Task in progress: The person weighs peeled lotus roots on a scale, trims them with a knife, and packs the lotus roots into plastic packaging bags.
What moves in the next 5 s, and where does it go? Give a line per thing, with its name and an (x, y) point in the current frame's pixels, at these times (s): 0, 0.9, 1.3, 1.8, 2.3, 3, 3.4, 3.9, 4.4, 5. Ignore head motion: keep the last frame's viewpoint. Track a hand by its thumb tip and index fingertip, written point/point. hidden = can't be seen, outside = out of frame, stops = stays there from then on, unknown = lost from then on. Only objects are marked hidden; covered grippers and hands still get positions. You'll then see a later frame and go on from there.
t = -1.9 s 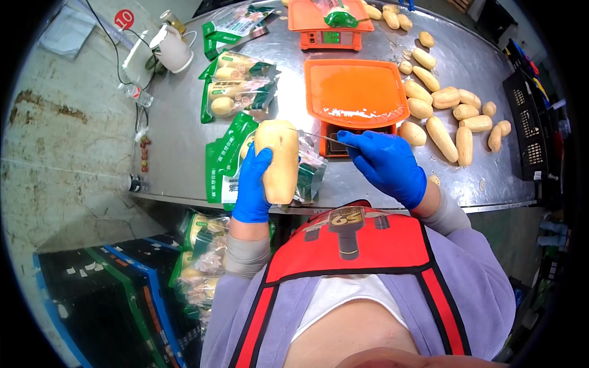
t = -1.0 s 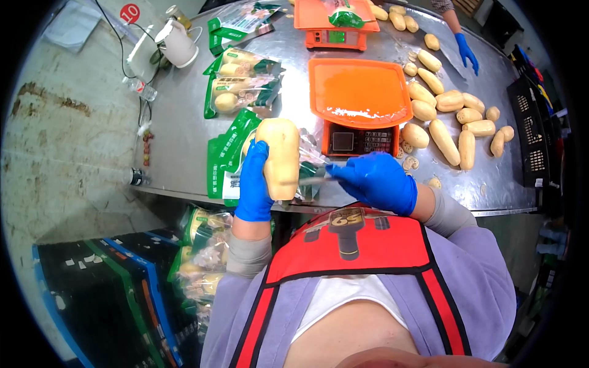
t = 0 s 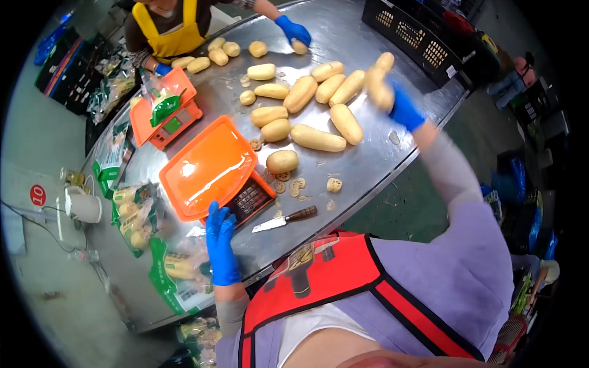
medium peeled lotus root: (269, 116) (269, 116) (259, 113) (281, 105) (259, 138) hidden hidden (223, 139) (235, 220) (220, 266)
green and clear bag with lotus root: (185, 267) (185, 267) (185, 267) (193, 262) (162, 214) (196, 169) (194, 168) (196, 177) (189, 259) (188, 270)
left hand: (228, 221)/(216, 203) (190, 267)/(184, 256) (193, 313)/(188, 307) (182, 278)/(189, 275) (130, 228)/(133, 217) (172, 248)/(191, 238) (173, 255)/(188, 244) (174, 196)/(177, 193) (174, 285)/(174, 278) (204, 286)/(208, 284)
right hand: (389, 78)/(374, 82) (280, 118)/(278, 112) (257, 124)/(248, 105) (286, 92)/(280, 87) (271, 131)/(265, 122) (271, 146)/(265, 124) (253, 147)/(246, 128) (238, 157)/(233, 129) (258, 233)/(236, 203) (230, 268)/(221, 261)

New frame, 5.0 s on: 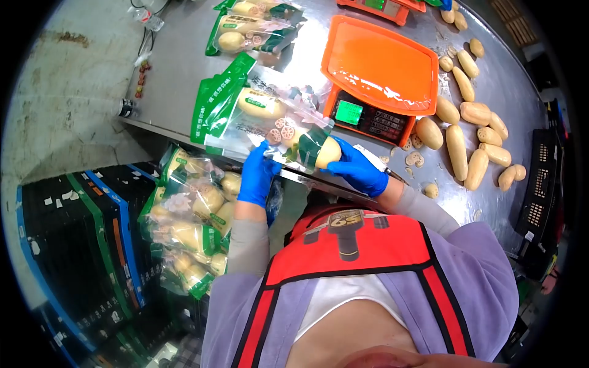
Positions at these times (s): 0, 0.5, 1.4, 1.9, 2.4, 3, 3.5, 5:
medium peeled lotus root: (313, 147) (254, 131) hidden hidden hidden hidden hidden hidden
green and clear bag with lotus root: (271, 115) (268, 119) (229, 31) (240, 11) (246, 6) stops
large plump lotus root: (476, 169) (476, 169) (476, 169) (476, 169) (477, 161) (472, 142) stops
left hand: (263, 144)/(268, 145) (287, 162)/(289, 163) (206, 39)/(213, 30) (246, 17)/(247, 21) (235, 51)/(236, 51) (284, 44)/(280, 39) (287, 75)/(283, 66) (311, 70)/(307, 56)
right hand: (332, 163)/(319, 144) (278, 146)/(269, 124) (411, 154)/(411, 141) (449, 183)/(453, 177) (469, 162)/(487, 165) (468, 158)/(480, 152) (501, 193)/(505, 198) (509, 151)/(500, 137)

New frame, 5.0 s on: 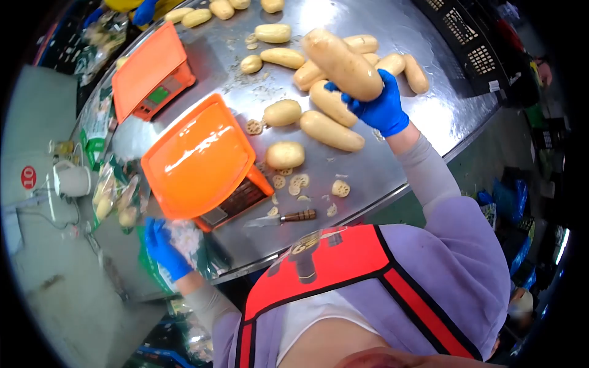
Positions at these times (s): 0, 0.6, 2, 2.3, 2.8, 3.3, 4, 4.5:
large plump lotus root: (333, 104) (333, 104) (374, 96) (333, 102) (181, 157) (188, 167) stops
long speckled lotus root: (342, 64) (286, 210) (336, 161) stops
slender peeled lotus root: (283, 58) (283, 58) (283, 58) (283, 58) (283, 58) (283, 58) (215, 96) (186, 162)
left hand: (160, 228)/(152, 219) (272, 247)/(251, 213) (181, 267)/(173, 261) (180, 263)/(172, 260) (196, 259)/(183, 257) (195, 259)/(184, 258) (196, 259)/(183, 258) (204, 264)/(184, 263)
right hand: (371, 76)/(347, 76) (298, 199)/(287, 211) (387, 97)/(350, 83) (341, 108)/(323, 87) (185, 177)/(165, 148) (204, 128)/(197, 103) (230, 106)/(235, 74) (230, 119)/(229, 104)

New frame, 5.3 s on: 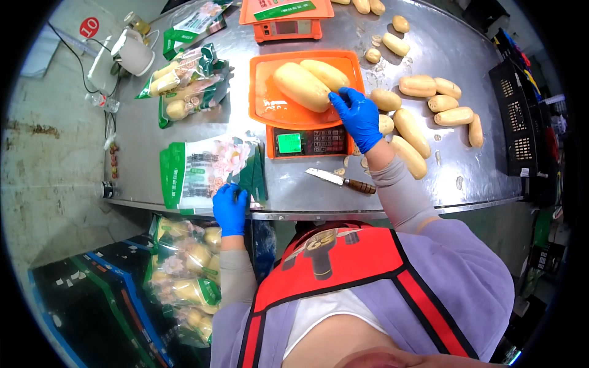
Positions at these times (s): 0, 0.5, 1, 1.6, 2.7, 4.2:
large plump lotus root: (303, 86) (292, 93) (283, 103) (282, 104) (254, 171) (226, 167)
green and clear printed bag: (215, 172) (216, 171) (215, 170) (216, 170) (211, 168) (225, 164)
left hand: (245, 193)/(236, 188) (245, 192)/(236, 185) (242, 185)/(236, 189) (235, 193)/(232, 188) (254, 182)/(250, 183) (222, 187)/(232, 191)
right hand: (331, 100)/(340, 95) (307, 116)/(320, 99) (302, 120)/(304, 98) (295, 123)/(298, 89) (265, 181)/(260, 165) (244, 171)/(239, 165)

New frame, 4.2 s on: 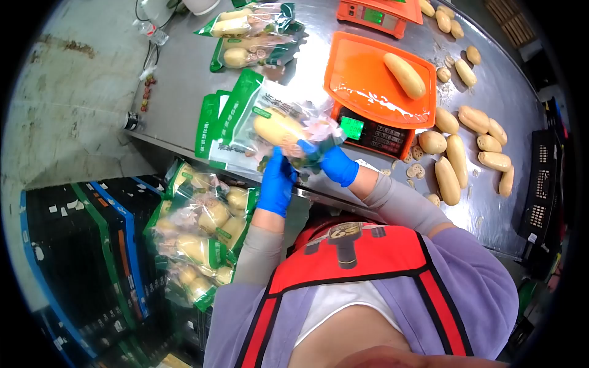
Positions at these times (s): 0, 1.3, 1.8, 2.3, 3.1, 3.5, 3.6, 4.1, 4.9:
large plump lotus root: (280, 131) (259, 126) (259, 126) (259, 126) (259, 126) hidden hidden hidden hidden
slender peeled lotus root: (404, 75) (405, 76) (360, 136) (262, 147) (249, 146) hidden hidden hidden hidden
green and clear printed bag: (274, 127) (269, 137) (268, 134) (267, 137) (264, 138) (301, 122) (335, 142) (334, 159) (181, 273)
left hand: (271, 150)/(279, 158) (263, 160)/(268, 164) (258, 153)/(268, 158) (266, 162)/(274, 169) (264, 162)/(270, 157) (267, 132)/(275, 119) (307, 148)/(312, 126) (317, 211)/(287, 177) (166, 290)/(163, 280)
right hand: (302, 141)/(297, 133) (423, 86)/(426, 79) (368, 158)/(377, 127) (287, 163)/(280, 149) (281, 165)/(279, 158) (346, 160)/(368, 105) (350, 160)/(369, 115) (348, 168)/(342, 152) (251, 260)/(239, 234)

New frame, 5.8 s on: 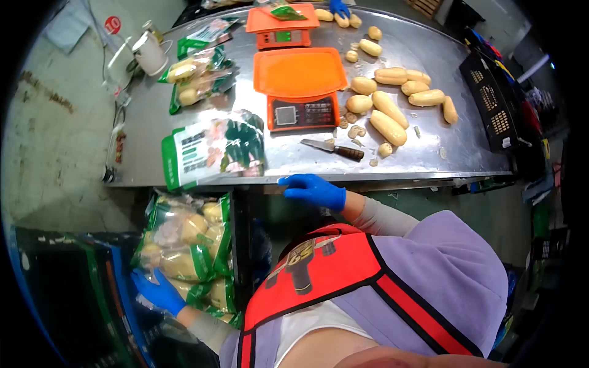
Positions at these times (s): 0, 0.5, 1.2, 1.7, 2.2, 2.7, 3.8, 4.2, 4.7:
knife with wooden handle: (333, 148) (333, 148) (333, 148) (333, 148) (333, 148) (332, 151) (335, 79) (334, 82) (329, 99)
stout tan lotus root: (390, 76) (390, 76) (384, 69) (359, 73) (342, 76) (305, 76) (312, 85) (312, 86) (317, 89)
left hand: (155, 269)/(137, 269) (256, 174)/(250, 159) (259, 160)/(253, 147) (344, 94)/(329, 68) (353, 96)/(337, 73) (295, 65)/(297, 67) (327, 101)/(303, 72) (326, 103)/(303, 73) (332, 106)/(307, 76)
right hand: (289, 194)/(282, 185) (396, 99)/(394, 100) (384, 68)/(386, 74) (374, 79)/(355, 68) (341, 91)/(357, 66) (345, 156)/(343, 143) (344, 87)/(342, 74) (347, 85)/(345, 67) (345, 91)/(340, 76)

